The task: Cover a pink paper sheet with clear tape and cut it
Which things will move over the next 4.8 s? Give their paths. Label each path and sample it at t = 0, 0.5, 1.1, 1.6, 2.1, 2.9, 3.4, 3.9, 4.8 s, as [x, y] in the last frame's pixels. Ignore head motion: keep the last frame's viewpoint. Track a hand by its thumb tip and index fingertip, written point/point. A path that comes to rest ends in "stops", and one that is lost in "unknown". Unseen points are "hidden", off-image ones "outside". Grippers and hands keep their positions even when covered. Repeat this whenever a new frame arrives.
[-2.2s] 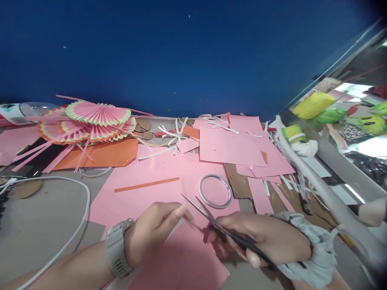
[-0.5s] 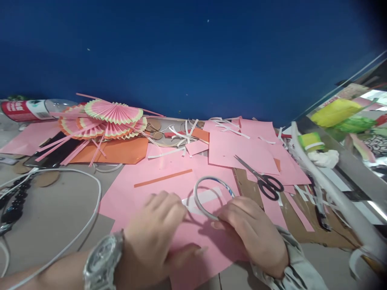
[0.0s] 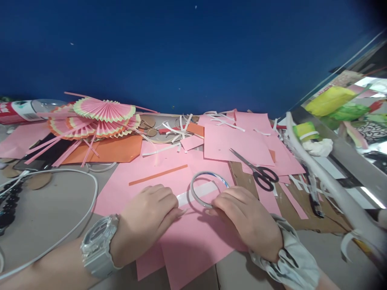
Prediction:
thin roll of tape: [210, 189] [215, 187] [217, 183] stops
left hand: [181, 207]/[172, 216] [183, 212]/[174, 221] [177, 199]/[168, 219] [166, 242]/[181, 209] [181, 283]/[192, 217] outside/[198, 220] outside/[192, 219] [178, 289]/[188, 219] [175, 281]/[185, 219]
right hand: [210, 208]/[215, 210] [213, 205]/[219, 201] [186, 213]/[191, 219] [193, 209]/[194, 219] [197, 205]/[201, 213] [188, 208]/[196, 216] stops

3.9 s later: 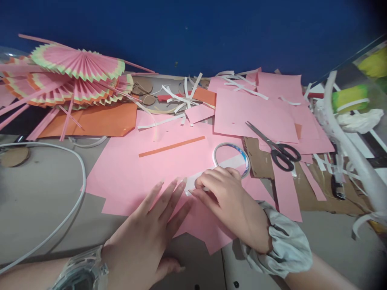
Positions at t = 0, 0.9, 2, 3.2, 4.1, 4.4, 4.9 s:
left hand: [181, 263]/[192, 199] [177, 255]/[189, 199] [184, 260]/[185, 198] [187, 262]/[190, 199] [189, 255]/[189, 194] [185, 254]/[185, 195] [195, 261]/[189, 193]

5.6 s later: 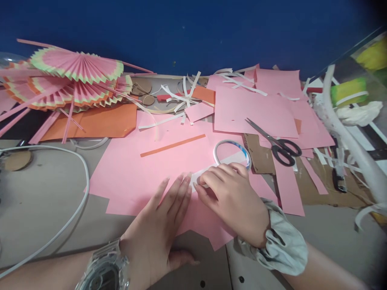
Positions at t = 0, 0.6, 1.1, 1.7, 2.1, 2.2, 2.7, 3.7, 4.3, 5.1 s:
thin roll of tape: [232, 158] [232, 158] [232, 158] [230, 149] [227, 147] [231, 150] [264, 143] [261, 152] [258, 154] [258, 154]
pink paper sheet with taped edge: [204, 207] [205, 207] [208, 204] [206, 201] [204, 201] [204, 201] [205, 200] [203, 201] [208, 201] [209, 200]
left hand: [199, 257]/[192, 190] [203, 255]/[196, 190] [201, 252]/[196, 190] [174, 207]/[185, 187] [175, 210]/[185, 188] [177, 213]/[185, 189] [174, 207]/[185, 187] [192, 249]/[187, 191] [202, 255]/[199, 188] [196, 252]/[199, 190]
right hand: [199, 183]/[204, 188] [203, 182]/[204, 187] [236, 162]/[221, 157] [250, 161]/[249, 165] [245, 166]/[237, 167] [243, 167]/[239, 169] [259, 160]/[259, 165] [224, 174]/[230, 179] [211, 171]/[226, 175] [213, 169]/[226, 174]

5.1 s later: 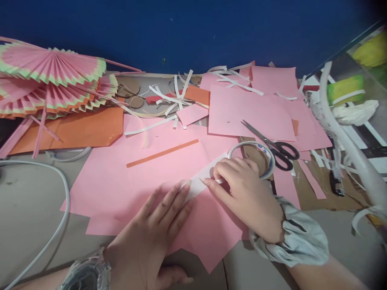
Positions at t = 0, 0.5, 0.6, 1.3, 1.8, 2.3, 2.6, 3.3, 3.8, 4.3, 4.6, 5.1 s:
pink paper sheet with taped edge: [204, 213] [204, 214] [203, 214] [203, 215] [199, 222] [191, 231] [192, 230] [190, 229] [184, 235] [184, 233] [184, 232] [186, 227]
left hand: [191, 273]/[194, 202] [190, 273]/[193, 202] [189, 272]/[193, 202] [203, 266]/[199, 191] [189, 271]/[189, 200] [197, 258]/[199, 200] [197, 258]/[199, 201] [196, 258]/[198, 201] [190, 257]/[185, 202] [200, 262]/[195, 197] [195, 263]/[196, 199] [196, 256]/[195, 198]
right hand: [208, 178]/[222, 184] [209, 178]/[222, 185] [210, 178]/[222, 185] [207, 178]/[219, 183] [210, 183]/[212, 182] [205, 192]/[210, 195] [202, 190]/[211, 194] [206, 187]/[213, 189] [210, 189]/[211, 184] [204, 187]/[213, 192] [205, 186]/[211, 192] [205, 186]/[210, 190]

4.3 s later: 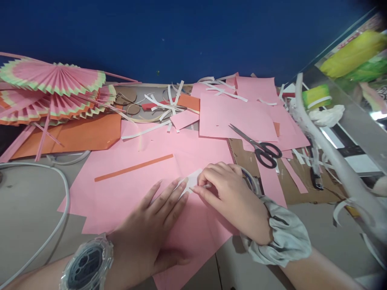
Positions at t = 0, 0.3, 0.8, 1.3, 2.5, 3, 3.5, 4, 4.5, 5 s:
pink paper sheet with taped edge: [178, 230] [179, 228] [180, 224] [174, 230] [172, 231] [171, 232] [172, 231] [170, 235] [170, 232] [164, 235]
left hand: [193, 256]/[189, 195] [189, 257]/[189, 197] [190, 252]/[188, 197] [186, 260]/[182, 199] [188, 257]/[186, 198] [194, 256]/[190, 191] [192, 242]/[192, 190] [189, 238]/[187, 190] [188, 235]/[189, 189] [197, 238]/[197, 188]
right hand: [196, 185]/[205, 189] [197, 184]/[203, 189] [197, 184]/[202, 188] [200, 184]/[202, 181] [200, 180]/[204, 185] [199, 179]/[204, 183] [200, 177]/[205, 182] [199, 178]/[204, 182] [210, 173]/[213, 176] [203, 179]/[203, 179]

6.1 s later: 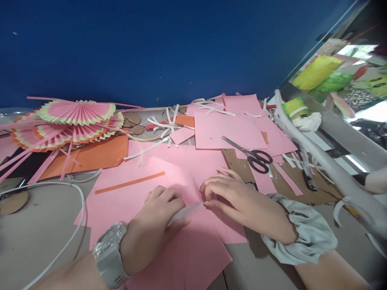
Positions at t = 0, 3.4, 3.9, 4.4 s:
black-handled scissors: [249, 154] hidden [210, 219] [211, 221]
pink paper sheet with taped edge: [174, 254] [185, 256] stops
left hand: [189, 216]/[182, 220] [185, 206]/[167, 217] [185, 205]/[168, 218] [183, 206]/[169, 220]

